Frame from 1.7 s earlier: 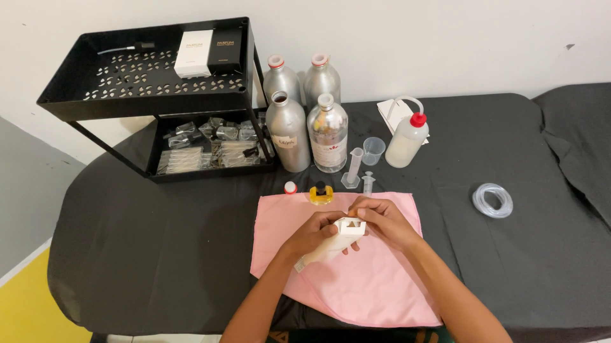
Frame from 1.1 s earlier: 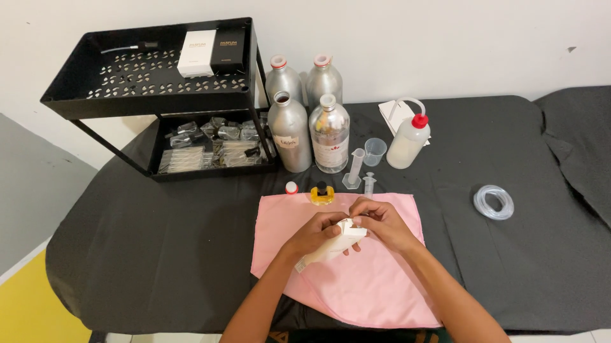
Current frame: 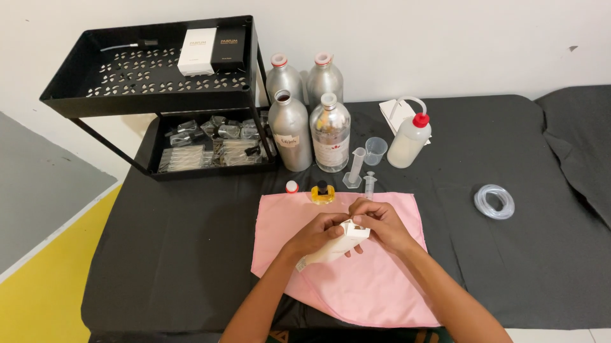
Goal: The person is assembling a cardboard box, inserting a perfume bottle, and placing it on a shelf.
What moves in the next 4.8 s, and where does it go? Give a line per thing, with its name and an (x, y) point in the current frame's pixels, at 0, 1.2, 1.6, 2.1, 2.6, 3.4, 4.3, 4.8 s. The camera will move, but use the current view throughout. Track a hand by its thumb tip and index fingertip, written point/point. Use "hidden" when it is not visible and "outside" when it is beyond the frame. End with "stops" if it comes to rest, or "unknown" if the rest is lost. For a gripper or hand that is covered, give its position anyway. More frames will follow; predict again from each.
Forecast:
white cardboard perfume box: (340, 242) (339, 226) (339, 227) (341, 223) (343, 225) (350, 209) (349, 215) (349, 215)
left hand: (352, 230)/(368, 222) (335, 214)/(352, 193) (335, 216)/(351, 198) (337, 218)/(338, 205) (351, 228)/(336, 210) (347, 216)/(340, 202) (338, 209)/(337, 204) (339, 210)/(332, 201)
right hand: (349, 222)/(349, 226) (354, 214)/(350, 205) (356, 214)/(352, 205) (352, 219)/(348, 209) (348, 222)/(367, 190) (351, 218)/(361, 206) (346, 225)/(359, 215) (347, 222)/(351, 209)

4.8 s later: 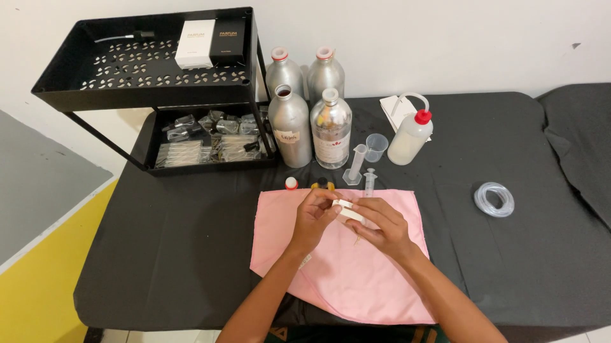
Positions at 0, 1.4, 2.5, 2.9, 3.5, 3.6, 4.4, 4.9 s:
white cardboard perfume box: (349, 212) (343, 218) (342, 233) (341, 232) (343, 231) stops
left hand: (339, 207)/(333, 199) (358, 232)/(342, 199) (346, 234)/(347, 217) (346, 233)/(346, 217) (349, 236)/(349, 217) (348, 236)/(349, 215) (351, 239)/(353, 217) (351, 242)/(352, 219)
right hand: (348, 219)/(352, 207) (359, 220)/(353, 208) stops

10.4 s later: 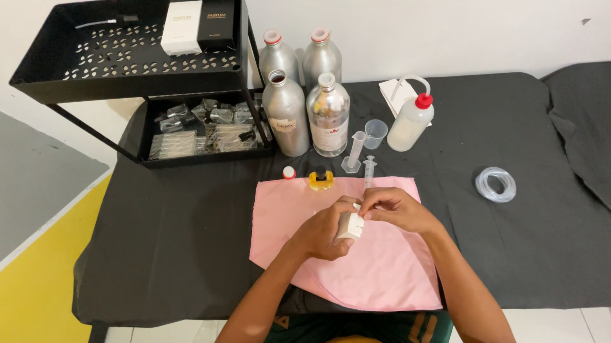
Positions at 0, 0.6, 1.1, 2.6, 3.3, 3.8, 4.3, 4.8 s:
left hand: (351, 243)/(353, 213) (354, 244)/(355, 215) (357, 245)/(358, 216) (358, 236)/(359, 225) (359, 238)/(359, 224) (359, 239)/(359, 224) (361, 239)/(358, 223) (370, 235)/(361, 220)
right hand: (363, 217)/(361, 217) (365, 219)/(361, 220) (365, 222)/(363, 219) (362, 215)/(361, 211) (362, 215)/(361, 211) (363, 215)/(361, 212) (365, 217)/(363, 207) (362, 218)/(365, 196)

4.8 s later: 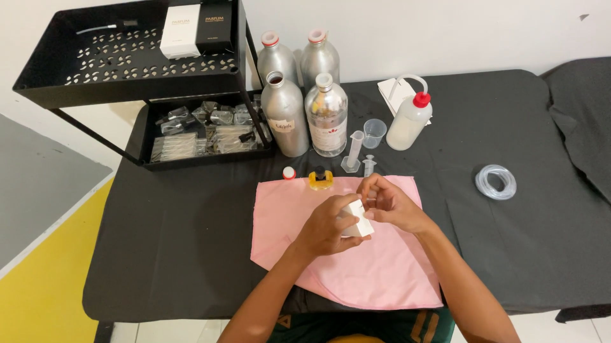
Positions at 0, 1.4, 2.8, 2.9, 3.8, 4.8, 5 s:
white cardboard perfume box: (355, 220) (344, 214) (340, 209) (340, 209) (344, 211) (338, 207) (338, 207)
left hand: (370, 234)/(360, 219) (364, 219)/(355, 210) (354, 207)/(348, 189) (355, 207)/(350, 189) (357, 210)/(352, 191) (352, 205)/(338, 181) (352, 208)/(335, 181)
right hand: (361, 218)/(363, 195) (353, 210)/(340, 194) (348, 207)/(348, 202) (347, 208)/(348, 203) (347, 210)/(351, 207) (344, 208)/(344, 200) (347, 207)/(342, 198)

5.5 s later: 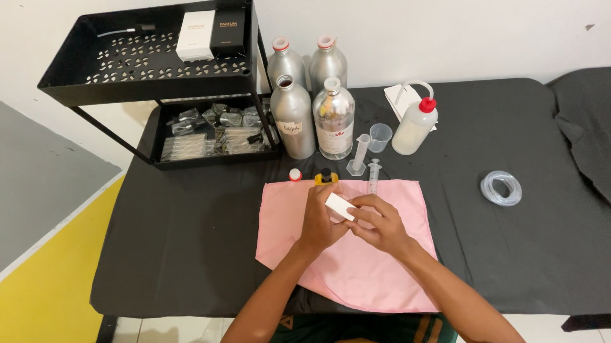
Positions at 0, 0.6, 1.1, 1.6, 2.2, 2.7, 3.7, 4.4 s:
white cardboard perfume box: (340, 208) (367, 184) (363, 196) (344, 206) (341, 216) (295, 180) (340, 193) (338, 193)
yellow perfume bottle with black cap: (327, 179) (327, 179) (327, 179) (327, 179) (327, 179) (327, 179) (376, 169) (358, 179)
left hand: (355, 212)/(337, 187) (347, 237)/(325, 181) (365, 221)/(342, 184) (358, 211)/(337, 181) (353, 244)/(344, 203) (305, 199)/(296, 171) (342, 187)/(343, 195) (329, 184)/(338, 192)
right hand: (346, 221)/(347, 211) (392, 174)/(389, 177) (373, 177)/(363, 185) (358, 191)/(356, 197) (361, 191)/(358, 177) (332, 199)/(333, 171) (380, 180)/(392, 165) (365, 187)/(371, 174)

